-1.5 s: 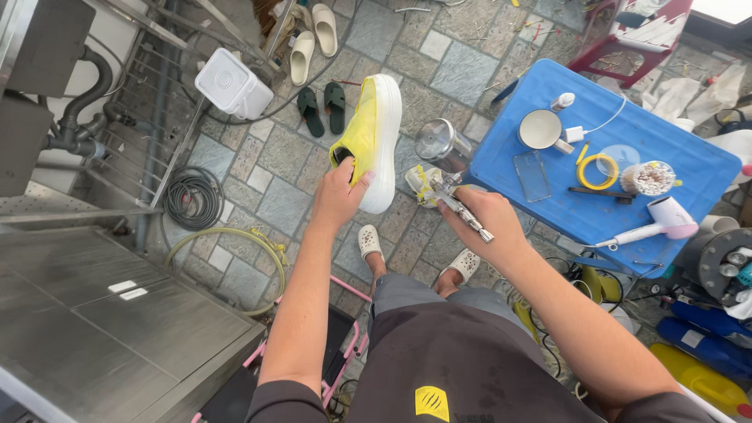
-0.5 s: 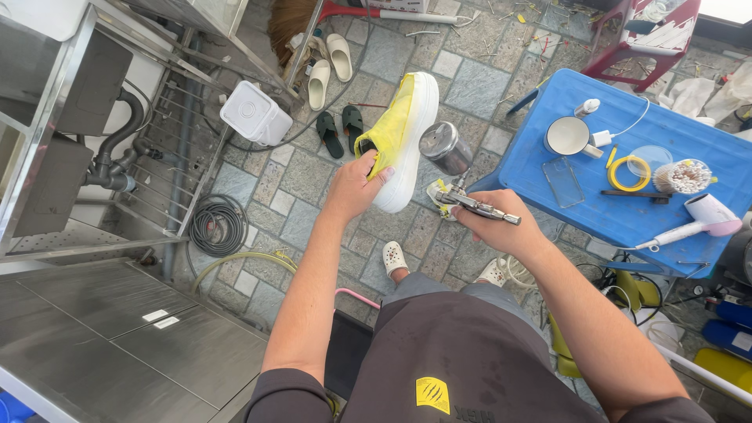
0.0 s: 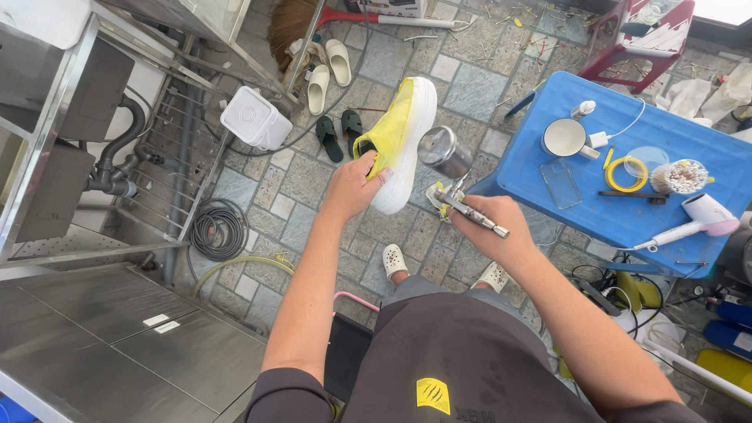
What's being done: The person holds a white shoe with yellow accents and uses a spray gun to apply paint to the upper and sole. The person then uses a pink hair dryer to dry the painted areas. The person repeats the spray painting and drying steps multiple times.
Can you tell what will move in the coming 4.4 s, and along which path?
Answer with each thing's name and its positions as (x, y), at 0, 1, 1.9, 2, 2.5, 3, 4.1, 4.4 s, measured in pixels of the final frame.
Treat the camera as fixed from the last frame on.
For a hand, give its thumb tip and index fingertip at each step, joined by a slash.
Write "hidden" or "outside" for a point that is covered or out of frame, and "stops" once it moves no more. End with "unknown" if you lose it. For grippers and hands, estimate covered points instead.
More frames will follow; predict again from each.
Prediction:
white shoe with yellow masking: (398, 141) (387, 153) (395, 156) (398, 156) (398, 155) (405, 155) (411, 172) (413, 170)
metal spray gun: (454, 197) (451, 209) (467, 193) (466, 197) (466, 201) (468, 205) (485, 195) (490, 187)
left hand: (389, 172)/(381, 163) (391, 170)/(389, 155) (404, 164)/(396, 155) (406, 161)/(400, 159) (412, 159)/(404, 159) (413, 157)/(403, 150) (415, 179)/(415, 164) (415, 180)/(416, 164)
right hand: (451, 214)/(457, 215) (450, 227)/(463, 222) (455, 206)/(468, 218) (452, 205)/(468, 218) (457, 215)/(466, 222) (461, 217)/(468, 227) (480, 213)/(485, 214) (485, 202)/(496, 201)

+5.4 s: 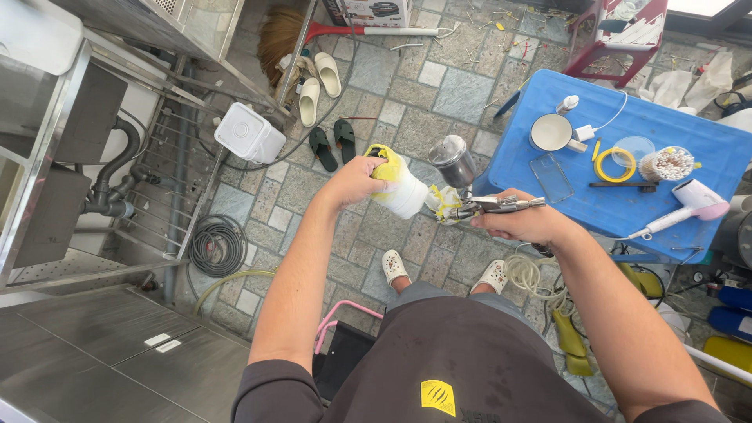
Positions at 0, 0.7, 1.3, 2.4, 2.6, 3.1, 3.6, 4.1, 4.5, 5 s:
white shoe with yellow masking: (398, 183) (397, 180) (389, 176) (383, 179) (377, 186) (376, 196) (366, 181) (393, 186) (424, 193) (505, 215)
metal spray gun: (475, 203) (496, 175) (466, 210) (459, 213) (462, 226) (473, 170) (442, 234) (476, 222) (503, 273) (663, 298)
left hand: (395, 188)/(400, 176) (394, 175)/(393, 171) (389, 164)/(386, 162) (367, 141)/(368, 141) (365, 137)/(365, 140) (370, 143)/(369, 153) (356, 124)/(358, 133) (395, 162)/(396, 162) (425, 193)/(417, 178) (434, 237)/(461, 208)
right hand: (472, 224)/(482, 230) (485, 188)/(497, 194) (460, 230)/(467, 230) (462, 228)/(475, 221) (465, 246)/(460, 237) (465, 184)/(475, 180) (438, 255)/(457, 251) (460, 234)/(467, 235) (490, 288)/(502, 306) (636, 313)/(656, 299)

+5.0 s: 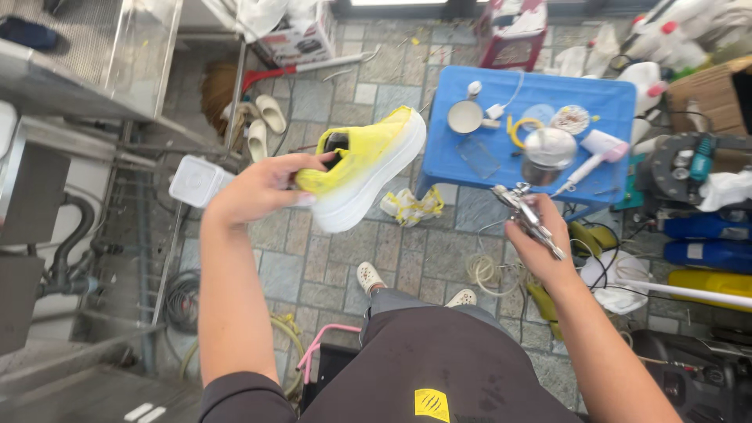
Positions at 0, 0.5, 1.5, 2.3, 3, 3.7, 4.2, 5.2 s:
white shoe with yellow masking: (362, 168) (616, 208) (732, 287) (740, 280) (733, 277) (737, 281) (725, 281) (541, 266)
metal spray gun: (523, 204) outside outside outside outside outside outside hidden
left hand: (308, 202)/(324, 172) (514, 212)/(543, 188) (689, 250)/(705, 243) (689, 251)/(707, 248) (687, 253)/(704, 247) (692, 258)/(705, 251) (684, 258)/(700, 250) (533, 268)/(506, 258)
right hand: (508, 223)/(519, 207) outside outside outside outside outside outside (680, 295)/(697, 295)

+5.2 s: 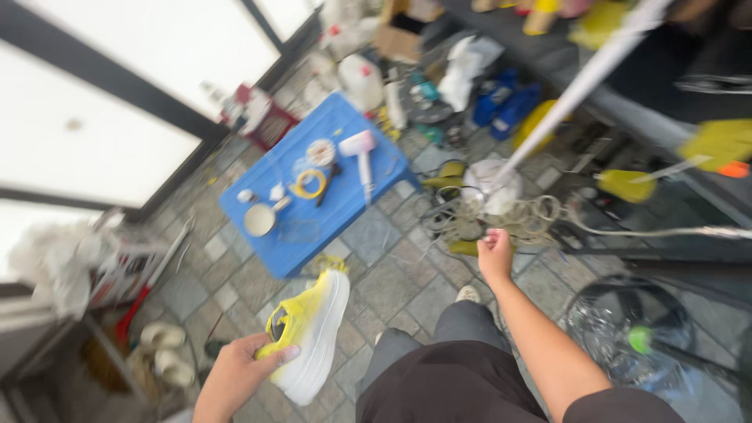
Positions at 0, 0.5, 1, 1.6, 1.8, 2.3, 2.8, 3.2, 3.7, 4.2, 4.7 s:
white shoe with yellow masking: (309, 336) outside outside (218, 380) (206, 403) (184, 419) outside outside outside outside outside
pink and white hair dryer: (358, 147) (365, 161) (393, 167) (251, 293) (230, 343) outside outside outside (205, 415) (222, 420) outside
left hand: (288, 354)/(278, 352) outside outside (210, 420)/(211, 417) outside outside outside outside outside/(212, 421) outside outside
right hand: (478, 234)/(489, 224) (379, 205)/(378, 189) (407, 185)/(406, 173) (298, 307)/(290, 274) (264, 348)/(259, 329) outside outside/(230, 407) outside/(238, 422) (251, 406)/(232, 386) (262, 405)/(241, 390) (261, 416)/(241, 404)

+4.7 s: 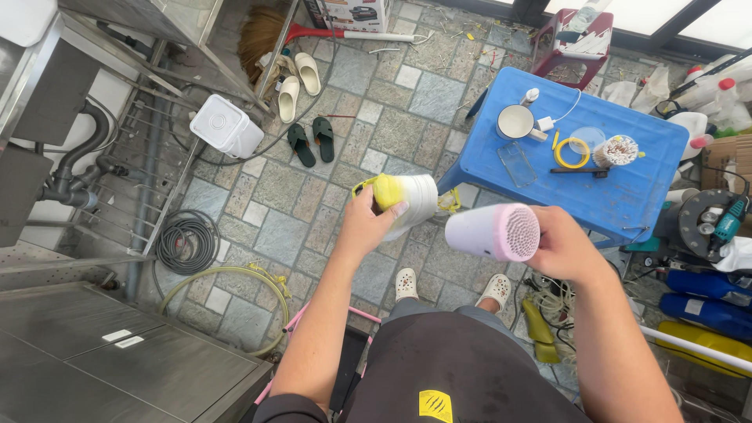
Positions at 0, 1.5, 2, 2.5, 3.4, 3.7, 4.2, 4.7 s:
white shoe with yellow masking: (403, 201) (379, 204) (380, 202) (379, 199) (375, 194) (372, 190) (364, 182) (364, 190)
pink and white hair dryer: (495, 231) (482, 195) (431, 271) (431, 264) (437, 285) (432, 297) (444, 300) (428, 259)
left hand: (405, 205)/(391, 188) (390, 155)/(382, 163) (388, 150)/(383, 155) (378, 141)/(379, 150) (363, 133)/(367, 146) (354, 130)/(356, 144) (326, 126)/(336, 139) (341, 130)/(349, 144)
right hand: (506, 251)/(496, 226) (486, 224)/(495, 197) (455, 285)/(447, 261) (464, 283)/(454, 263) (462, 294)/(457, 270) (459, 304)/(453, 281) (469, 307)/(460, 281) (452, 276)/(446, 254)

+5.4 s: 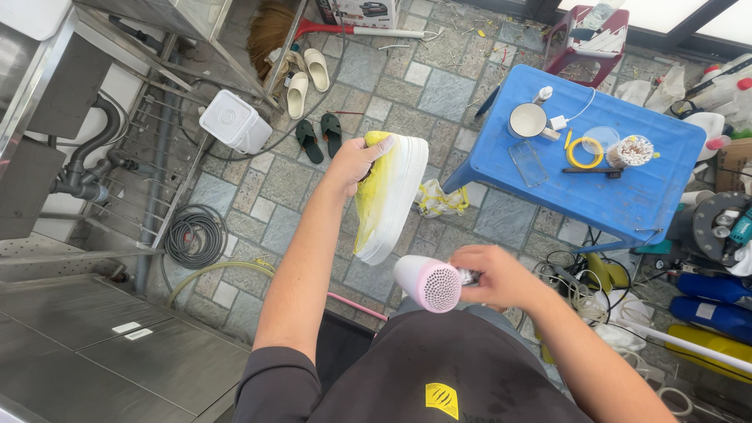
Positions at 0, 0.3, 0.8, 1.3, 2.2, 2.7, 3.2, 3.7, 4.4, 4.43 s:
white shoe with yellow masking: (388, 195) (389, 198) (392, 196) (388, 193) (376, 191) (376, 183) (375, 180) (394, 172) (404, 191) (405, 190)
pink and white hair dryer: (429, 283) (476, 190) (461, 213) (465, 265) (538, 208) (463, 187) (518, 201) (471, 179) (458, 191) (454, 197)
left hand: (389, 139)/(388, 149) (397, 147)/(396, 155) (390, 144)/(389, 153) (360, 149)/(367, 151) (308, 207)/(328, 186) (332, 193)/(349, 180) (324, 193)/(336, 176) (365, 180)/(371, 169) (410, 147)/(412, 152) (407, 145)/(410, 149)
right hand: (454, 296)/(450, 274) (478, 221)/(495, 204) (479, 241)/(480, 213) (488, 276)/(485, 250) (520, 230)/(523, 225) (452, 215)/(454, 207) (502, 219)/(508, 216) (462, 210)/(463, 202) (476, 217)/(483, 193) (473, 223)/(478, 200)

